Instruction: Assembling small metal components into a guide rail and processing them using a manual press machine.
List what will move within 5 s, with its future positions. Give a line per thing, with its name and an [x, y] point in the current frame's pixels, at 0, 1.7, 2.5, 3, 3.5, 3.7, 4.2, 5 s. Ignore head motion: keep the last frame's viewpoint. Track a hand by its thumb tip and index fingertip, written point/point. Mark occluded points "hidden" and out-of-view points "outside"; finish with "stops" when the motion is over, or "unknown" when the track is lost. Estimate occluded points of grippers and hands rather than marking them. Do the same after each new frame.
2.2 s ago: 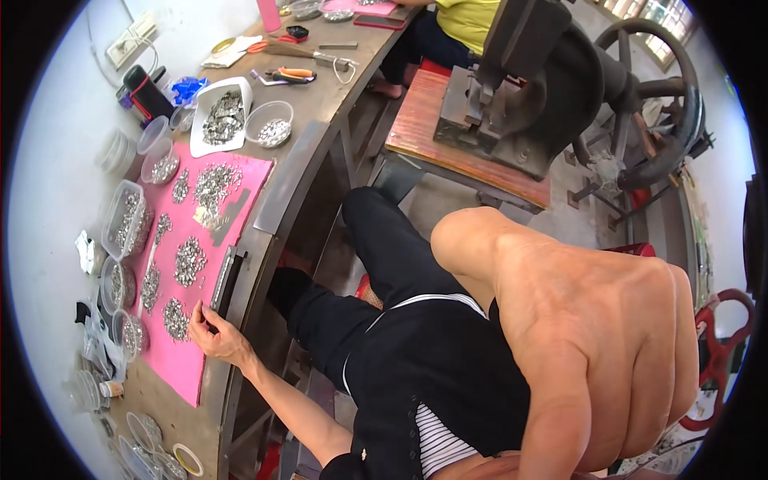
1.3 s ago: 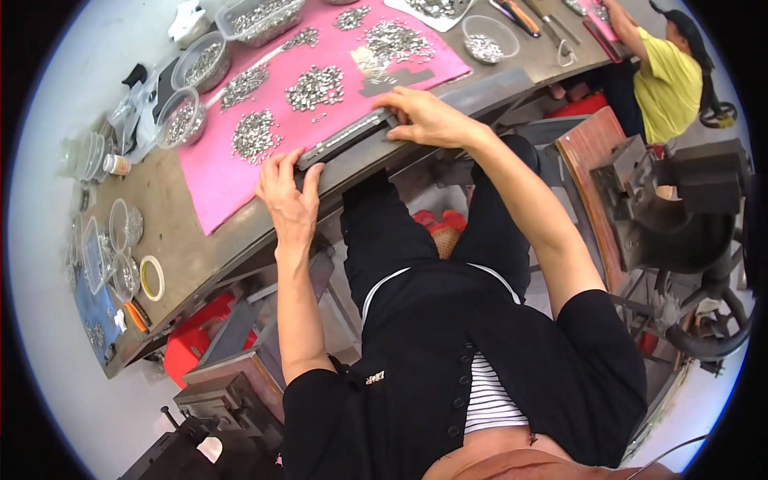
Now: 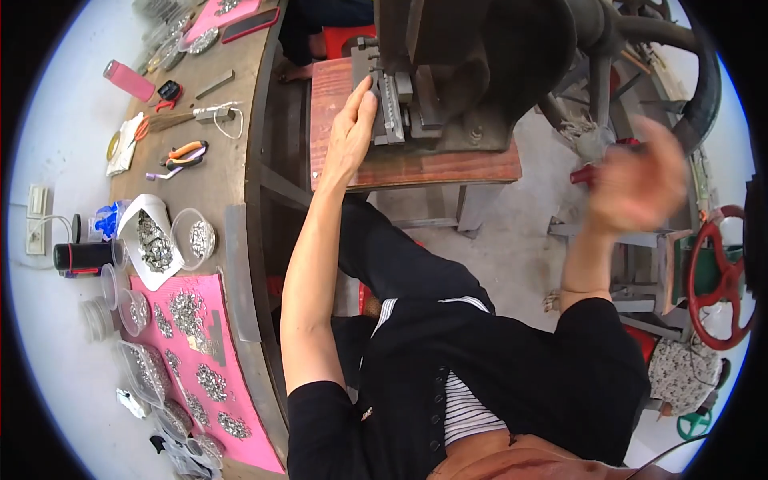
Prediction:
dark steel guide rail jig: [390, 108] [404, 102] [418, 111] [283, 207] [254, 363] [245, 361] [244, 359] [248, 381]
large black press handwheel: [636, 66] [644, 87] [636, 127] [608, 202] stops
assembled strip of silver links: [390, 102] hidden [419, 108] [280, 209] [256, 361] hidden hidden hidden
left hand: [380, 97]/[373, 75] [425, 127]/[392, 76] [399, 119]/[396, 93] [279, 234]/[259, 228] [268, 377]/[251, 378] [255, 378]/[239, 373] [256, 380]/[239, 381] [266, 399]/[246, 409]
right hand: [613, 159]/[646, 145] [685, 83]/[679, 83] unknown

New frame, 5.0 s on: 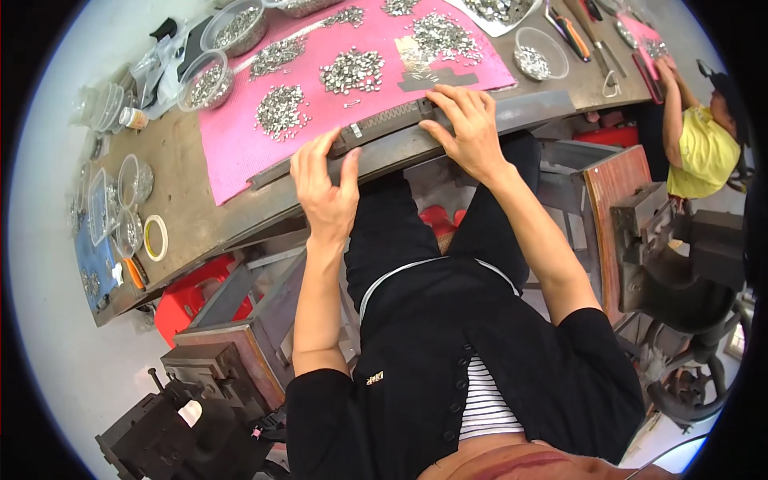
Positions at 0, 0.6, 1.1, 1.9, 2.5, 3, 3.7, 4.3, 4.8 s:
right hand: [427, 119]/[430, 94] [425, 109]/[422, 102] [486, 10]/[481, 2] [466, 73]/[462, 67] [456, 72]/[457, 67] [452, 70]/[453, 64] [419, 114]/[416, 105] [466, 79]/[463, 73] [458, 79]/[459, 74]

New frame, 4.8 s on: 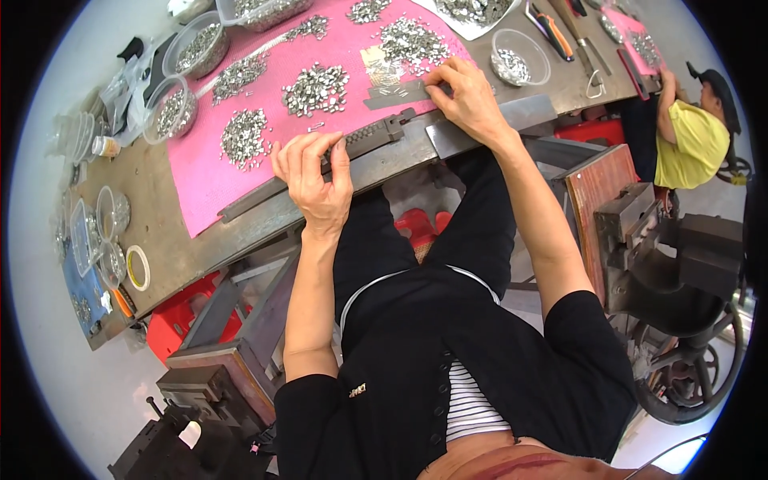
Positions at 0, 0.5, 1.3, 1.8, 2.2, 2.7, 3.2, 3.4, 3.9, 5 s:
left hand: [341, 142]/[336, 135] [343, 141]/[337, 134] [288, 159]/[269, 140] [369, 138]/[364, 130] [362, 137]/[360, 129] [334, 143]/[325, 131] [264, 165]/[255, 164] [269, 158]/[260, 159] [267, 163]/[259, 161] [268, 167]/[261, 164]
right hand: [429, 88]/[431, 82] [384, 128]/[383, 119] [378, 134]/[376, 127] [393, 113]/[390, 105] [391, 117]/[389, 109] [504, 46]/[500, 38] [509, 54]/[509, 51] [519, 45]/[519, 42] [423, 95]/[421, 88] [391, 124]/[393, 117]

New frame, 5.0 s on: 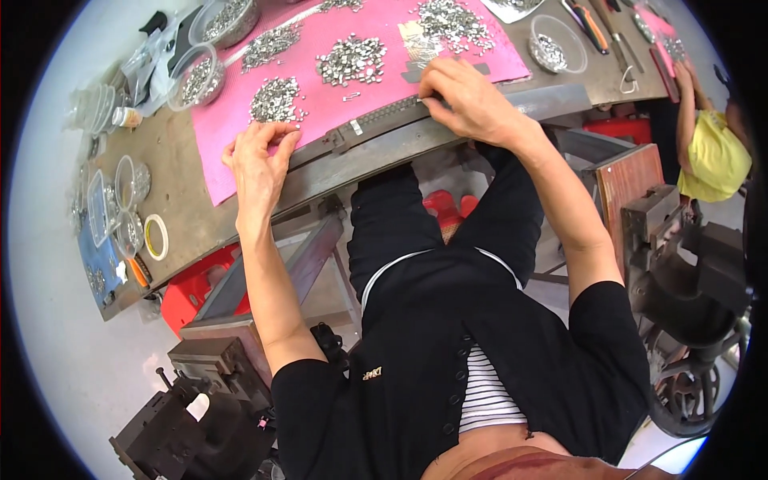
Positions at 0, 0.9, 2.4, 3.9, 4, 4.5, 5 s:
left hand: [298, 136]/[291, 133] [357, 126]/[354, 122] [303, 125]/[299, 122] [371, 128]/[344, 101] [330, 122]/[318, 110] [320, 119]/[315, 115] [365, 120]/[360, 115]
right hand: [428, 99]/[430, 92] [424, 99]/[424, 89] [322, 104]/[323, 99] [387, 89]/[383, 82] [380, 88]/[377, 82] [335, 103]/[336, 98] [392, 102]/[396, 94]

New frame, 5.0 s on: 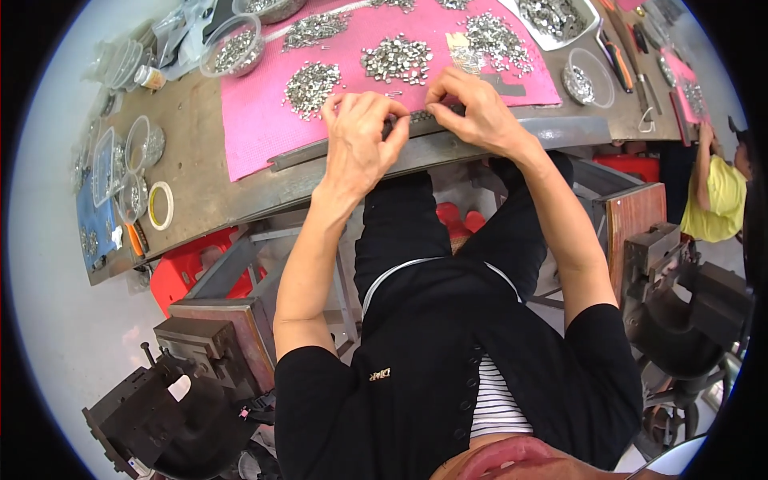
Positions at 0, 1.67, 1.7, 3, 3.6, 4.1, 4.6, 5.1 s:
dark steel guide rail jig: [420, 122] [420, 122] [420, 122] [448, 114] [432, 128] [427, 127] stops
left hand: [401, 120]/[398, 113] [404, 118]/[400, 112] [410, 120]/[406, 114] [436, 119]/[417, 97] [391, 149]/[369, 137] [393, 143]/[372, 133] [402, 126]/[399, 100] [397, 110]/[389, 81]
right hand: [430, 107]/[436, 100] [440, 102]/[444, 95] [441, 105]/[445, 98] [464, 114]/[469, 102] [465, 135]/[476, 112] [468, 131]/[476, 108] [415, 87]/[412, 71] [416, 89]/[416, 78]

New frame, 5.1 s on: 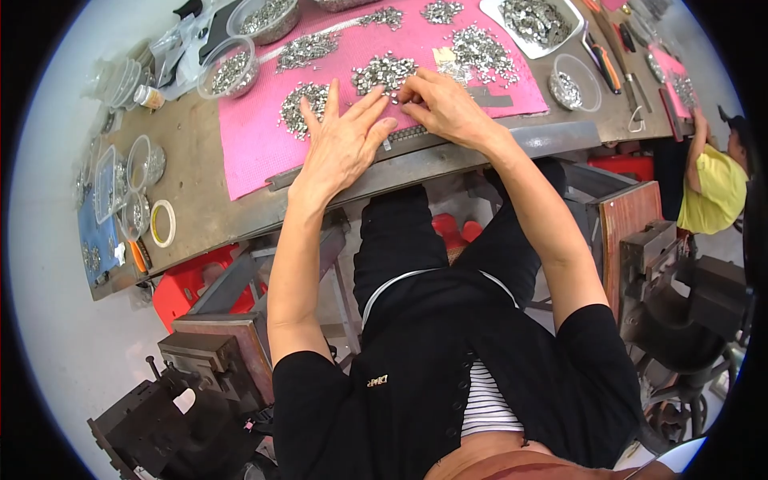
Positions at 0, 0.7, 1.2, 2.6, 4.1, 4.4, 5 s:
left hand: [388, 126]/[379, 98] [376, 121]/[364, 118] [365, 122]/[359, 120] [371, 111]/[368, 105] [373, 115]/[371, 109] [377, 102]/[370, 99] [373, 108]/[370, 103]
right hand: [405, 105]/[405, 94] [429, 101]/[427, 93] [423, 103]/[425, 96] [422, 100]/[423, 93] [407, 96]/[409, 89] [411, 118]/[413, 114] [412, 107]/[409, 100]

